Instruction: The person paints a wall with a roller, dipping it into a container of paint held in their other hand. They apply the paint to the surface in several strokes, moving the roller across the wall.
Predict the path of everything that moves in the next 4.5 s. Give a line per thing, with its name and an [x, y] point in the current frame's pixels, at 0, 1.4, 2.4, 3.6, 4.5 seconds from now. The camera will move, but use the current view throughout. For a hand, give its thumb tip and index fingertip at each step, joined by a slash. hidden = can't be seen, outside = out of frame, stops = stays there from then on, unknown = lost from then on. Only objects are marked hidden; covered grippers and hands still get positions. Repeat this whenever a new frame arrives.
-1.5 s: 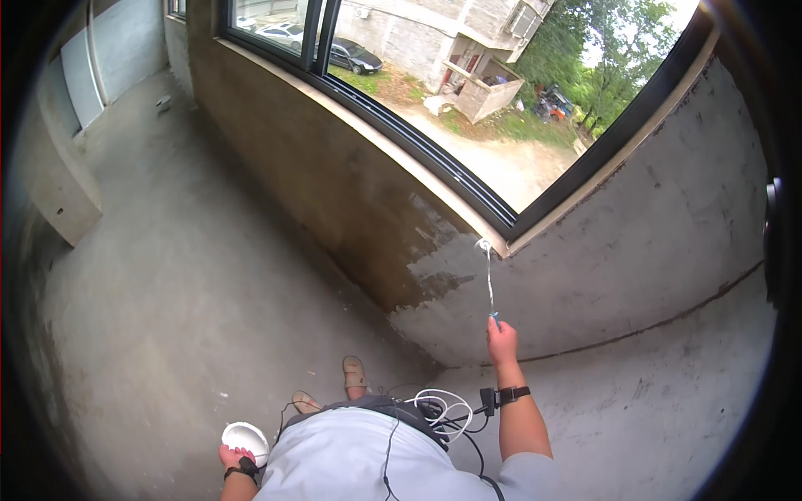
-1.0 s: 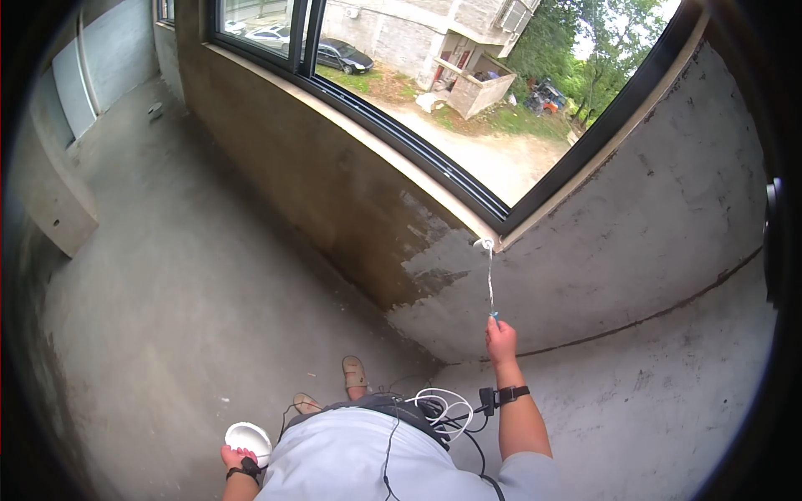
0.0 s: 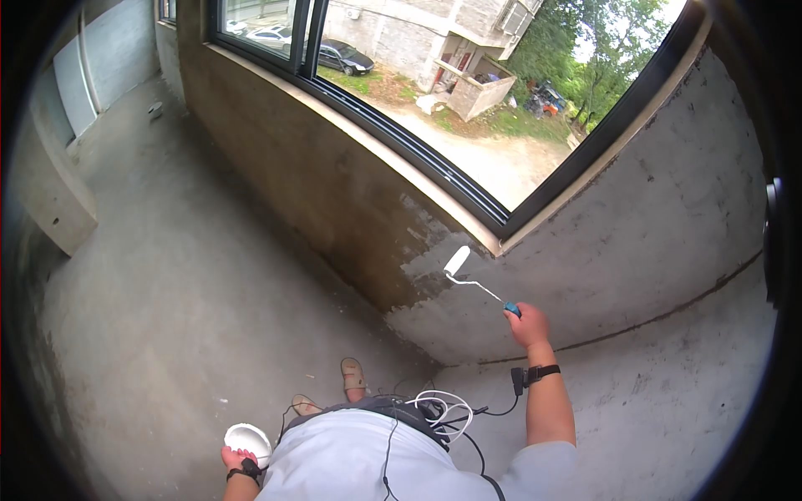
small paint roller with blue handle: [475, 283] [490, 293] [457, 252] [470, 265] [479, 272]
right hand: [511, 314]/[518, 314] [500, 331]/[498, 347] [471, 286]/[474, 305] [483, 299]/[485, 319] [489, 308]/[491, 326]

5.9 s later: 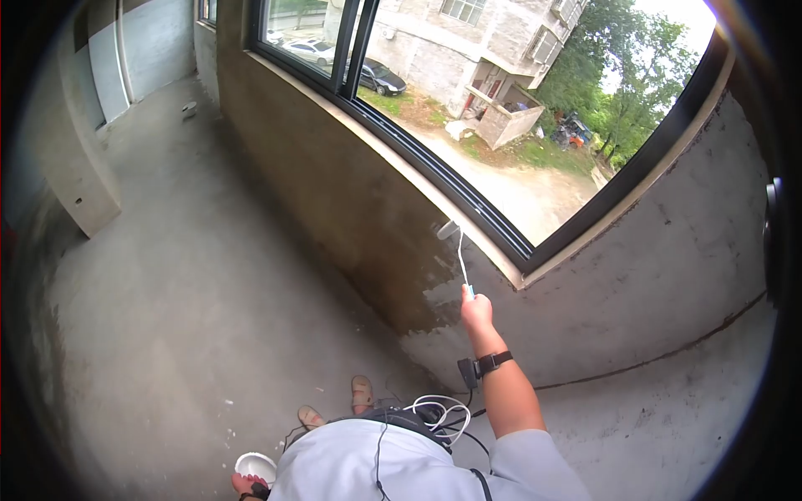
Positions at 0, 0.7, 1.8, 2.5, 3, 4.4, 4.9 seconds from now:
small paint roller with blue handle: [461, 257] [506, 317] [484, 294] [460, 333] [358, 323] [322, 353] [335, 352]
small white paint bucket: [256, 471] [246, 440] [250, 452] [227, 435] [226, 399] [302, 351] [313, 349]
left hand: [233, 469]/[239, 473] [231, 439]/[236, 446] [234, 449]/[239, 457] [212, 429]/[215, 437] [215, 395]/[221, 403] [291, 344]/[297, 354] [303, 340]/[309, 351]
right hand: [467, 287]/[472, 305] [508, 350]/[506, 366] [492, 327]/[492, 347] [470, 354]/[474, 363] [399, 331]/[411, 336] [332, 356]/[340, 364] [344, 354]/[350, 361]

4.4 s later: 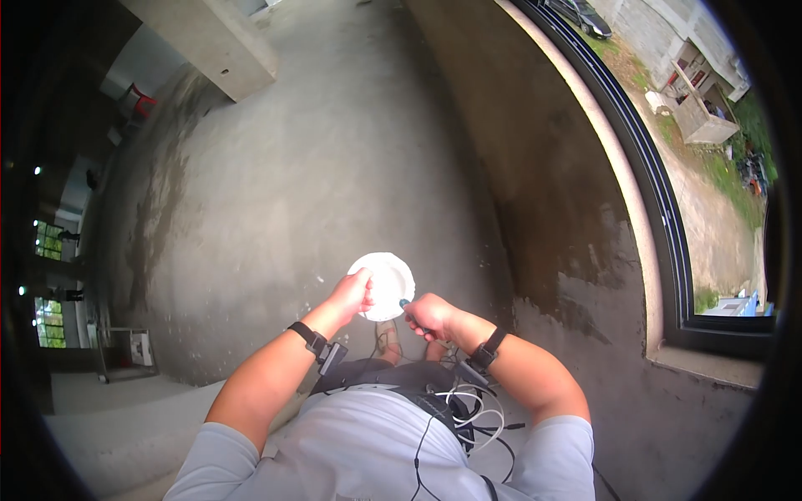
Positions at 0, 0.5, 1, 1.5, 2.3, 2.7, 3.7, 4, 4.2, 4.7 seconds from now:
small paint roller with blue handle: [399, 299] [415, 304] [420, 307] [451, 302] [456, 320] [448, 308] [442, 317] [444, 313] [445, 312] [457, 313]
small white paint bucket: [381, 286] [393, 290] [403, 289] [414, 285] [417, 301] [401, 295] [399, 302] [397, 298] [399, 297] [406, 296]
left hand: [372, 272]/[373, 286] [386, 275]/[386, 290] [393, 272]/[392, 286] [402, 259]/[399, 274] [412, 259]/[406, 277] [395, 254]/[388, 271] [409, 257]/[402, 275] [394, 251]/[394, 272] [394, 248]/[394, 269] [403, 250]/[401, 270]
right hand: [408, 307]/[411, 321] [424, 310]/[425, 323] [432, 318]/[436, 333] [473, 334]/[478, 337] [480, 358]/[486, 359] [474, 357]/[480, 364] [464, 365]/[464, 372] [468, 362]/[468, 371] [472, 366]/[470, 377] [478, 373]/[478, 381]

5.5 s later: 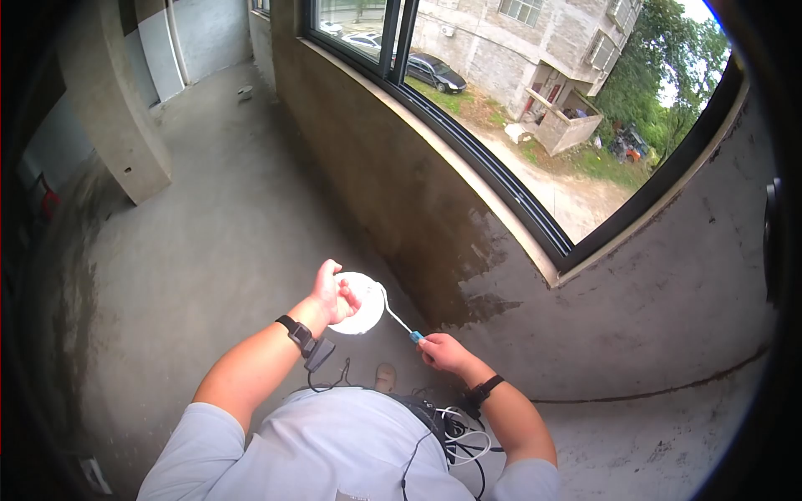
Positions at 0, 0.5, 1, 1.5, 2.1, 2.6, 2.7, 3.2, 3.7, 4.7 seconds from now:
small paint roller with blue handle: [391, 312] [396, 314] [400, 299] [388, 311] [492, 297] [543, 309] [549, 312] [520, 279] [482, 232] [530, 298]
small white paint bucket: [355, 303] [354, 300] [358, 303] [354, 307] [334, 311] [266, 341] [256, 352] [238, 396] [232, 413] [230, 385]
left hand: [343, 267]/[346, 282] [341, 264]/[344, 279] [346, 269]/[348, 283] [347, 276]/[346, 285] [320, 284]/[318, 295] [258, 327]/[255, 334] [247, 338]/[244, 345] [218, 381]/[222, 390] [210, 407]/[218, 414] [215, 380]/[216, 387]
right hand: [424, 342]/[422, 352] [431, 345]/[430, 356] [432, 336]/[435, 346] [423, 343]/[425, 353] [506, 343]/[502, 352] [546, 358]/[544, 363] [547, 358]/[547, 362] [520, 319]/[521, 326] [487, 266]/[492, 273] [523, 336]/[525, 343]

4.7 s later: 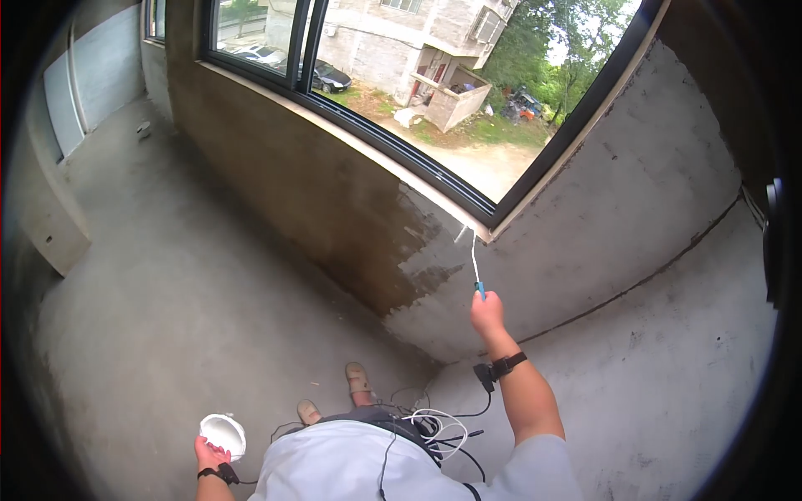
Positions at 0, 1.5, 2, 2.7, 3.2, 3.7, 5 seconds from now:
small paint roller with blue handle: [475, 258] [387, 217] [420, 238] [474, 284] [447, 269] [396, 231] [455, 284]
small white paint bucket: [222, 437] [248, 476] [241, 470] [231, 423] [239, 450] [254, 474] [231, 444]
left hand: [207, 438]/[211, 445] [224, 482]/[231, 484] [222, 467]/[228, 471] [215, 423]/[218, 431] [221, 445]/[226, 453] [232, 482]/[240, 486] [214, 450]/[217, 456]
right hand: [480, 291]/[482, 297] [393, 244]/[400, 254] [427, 268]/[432, 275] [472, 318]/[472, 326] [448, 304]/[449, 314] [404, 262]/[410, 270] [460, 314]/[463, 323]

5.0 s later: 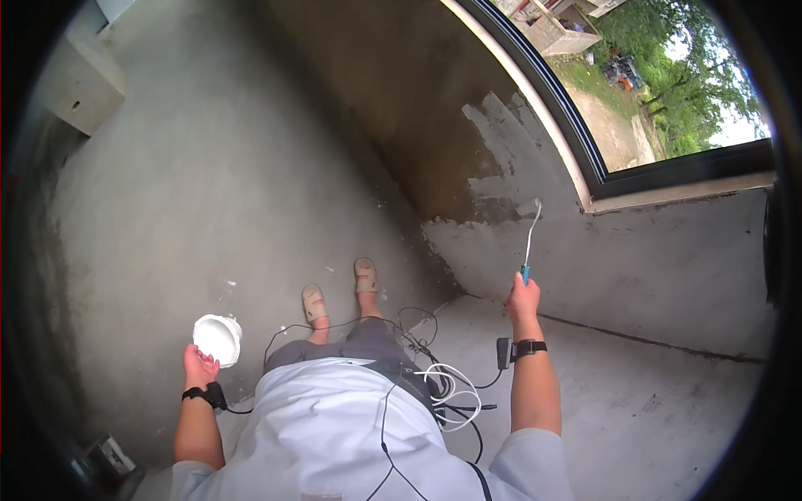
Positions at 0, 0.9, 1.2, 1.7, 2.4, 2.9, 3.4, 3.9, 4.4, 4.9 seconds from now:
small paint roller with blue handle: [530, 235] [527, 239] [521, 221] [500, 194] [530, 177] [563, 226] [554, 210] [514, 132] [494, 102] [533, 168]
small white paint bucket: [218, 339] [233, 318] [240, 313] [246, 318] [233, 321] [231, 333] [234, 338] [237, 378] [252, 407] [224, 373]
left hand: [199, 345]/[200, 352] [209, 322]/[209, 329] [217, 317]/[217, 325] [218, 325]/[219, 334] [207, 324]/[208, 332] [208, 331]/[213, 339] [210, 342]/[215, 349] [213, 386]/[221, 393] [222, 415]/[234, 417] [203, 375]/[212, 380]
right hand: [520, 273]/[519, 284] [514, 274]/[510, 282] [512, 259]/[509, 267] [496, 233]/[492, 238] [518, 224]/[516, 231] [546, 272]/[545, 283] [541, 255]/[541, 267] [506, 176]/[509, 191] [489, 142]/[492, 157] [520, 209]/[520, 225]

